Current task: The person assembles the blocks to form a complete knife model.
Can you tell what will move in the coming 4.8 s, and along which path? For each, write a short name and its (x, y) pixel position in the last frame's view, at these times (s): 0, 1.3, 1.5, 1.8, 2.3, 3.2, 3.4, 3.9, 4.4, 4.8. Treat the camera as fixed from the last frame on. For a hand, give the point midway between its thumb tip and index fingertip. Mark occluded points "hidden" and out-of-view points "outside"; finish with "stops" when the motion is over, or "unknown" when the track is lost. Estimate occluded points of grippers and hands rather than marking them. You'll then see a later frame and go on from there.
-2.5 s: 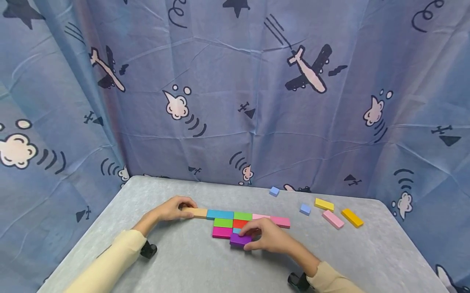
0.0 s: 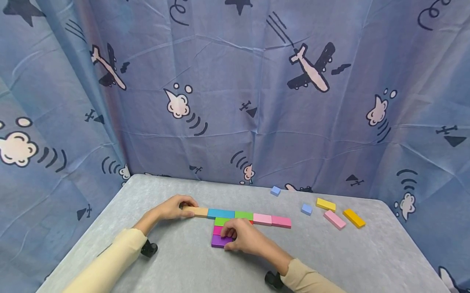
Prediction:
light pink rectangular block: (335, 219) (335, 219) (335, 220) (335, 219) (335, 219) (312, 226) (301, 229) (279, 233) (253, 239) (244, 242)
right hand: (231, 243) (337, 218) (341, 217) (339, 218) (341, 219) (317, 225) (307, 228) (284, 232) (259, 240) (250, 244)

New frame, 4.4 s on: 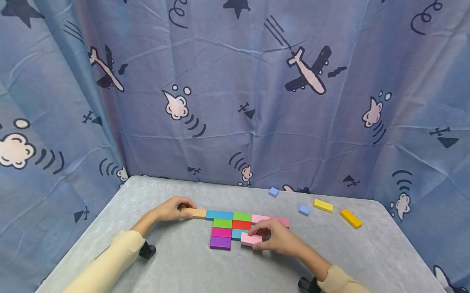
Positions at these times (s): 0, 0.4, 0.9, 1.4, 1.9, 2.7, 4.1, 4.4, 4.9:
light pink rectangular block: (251, 240) (243, 243) stops
left hand: (203, 212) (203, 212) (203, 212) (203, 213) (203, 212) (203, 212) (224, 227) (229, 236) (229, 237)
right hand: (258, 241) (249, 244) (247, 246) (250, 245) (257, 245) (282, 233) (359, 218) (360, 216) (355, 219)

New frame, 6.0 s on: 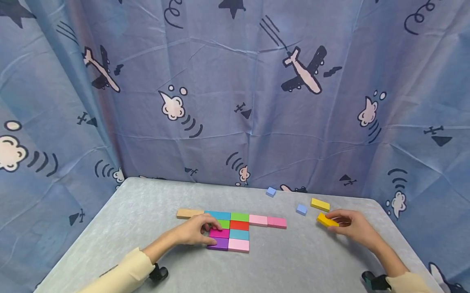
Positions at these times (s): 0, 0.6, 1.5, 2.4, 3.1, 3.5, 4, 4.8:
orange rectangular block: (328, 222) (301, 230) (269, 227) (259, 227) stops
right hand: (333, 222) (307, 230) (275, 227) (265, 228) (271, 227) (274, 227) (273, 226) (301, 217)

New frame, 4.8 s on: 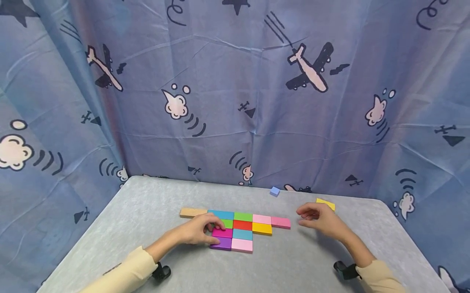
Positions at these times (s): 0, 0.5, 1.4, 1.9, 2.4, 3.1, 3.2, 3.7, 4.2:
yellow rectangular block: (325, 203) (325, 203) (326, 205) (325, 206) (327, 207) (318, 219) (316, 221) (300, 231) (282, 238)
right hand: (305, 218) (332, 214) (333, 207) (334, 208) (335, 209) (326, 219) (324, 221) (308, 231) (290, 238)

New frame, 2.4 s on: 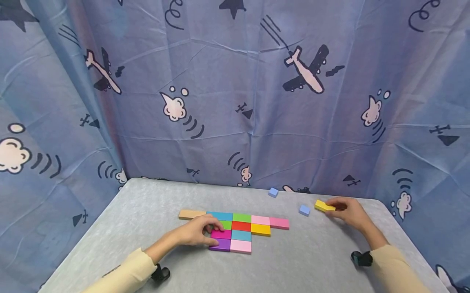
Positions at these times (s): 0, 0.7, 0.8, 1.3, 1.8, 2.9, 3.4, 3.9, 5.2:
yellow rectangular block: (325, 207) (316, 218) (314, 220) (298, 231) (281, 237) (264, 238) stops
right hand: (333, 209) (325, 219) (322, 220) (307, 231) (289, 238) (273, 239) (270, 240) (271, 240) (287, 210)

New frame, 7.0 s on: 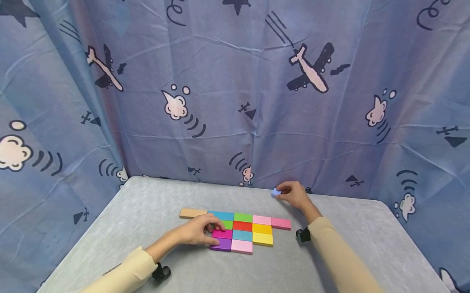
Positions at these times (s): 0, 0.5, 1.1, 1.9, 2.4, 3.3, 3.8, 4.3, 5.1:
small light blue square block: (276, 193) (279, 198) (280, 212) (279, 230) stops
right hand: (284, 194) (287, 199) (287, 213) (287, 231) (286, 233) (287, 233) (286, 233) (287, 232) (314, 213)

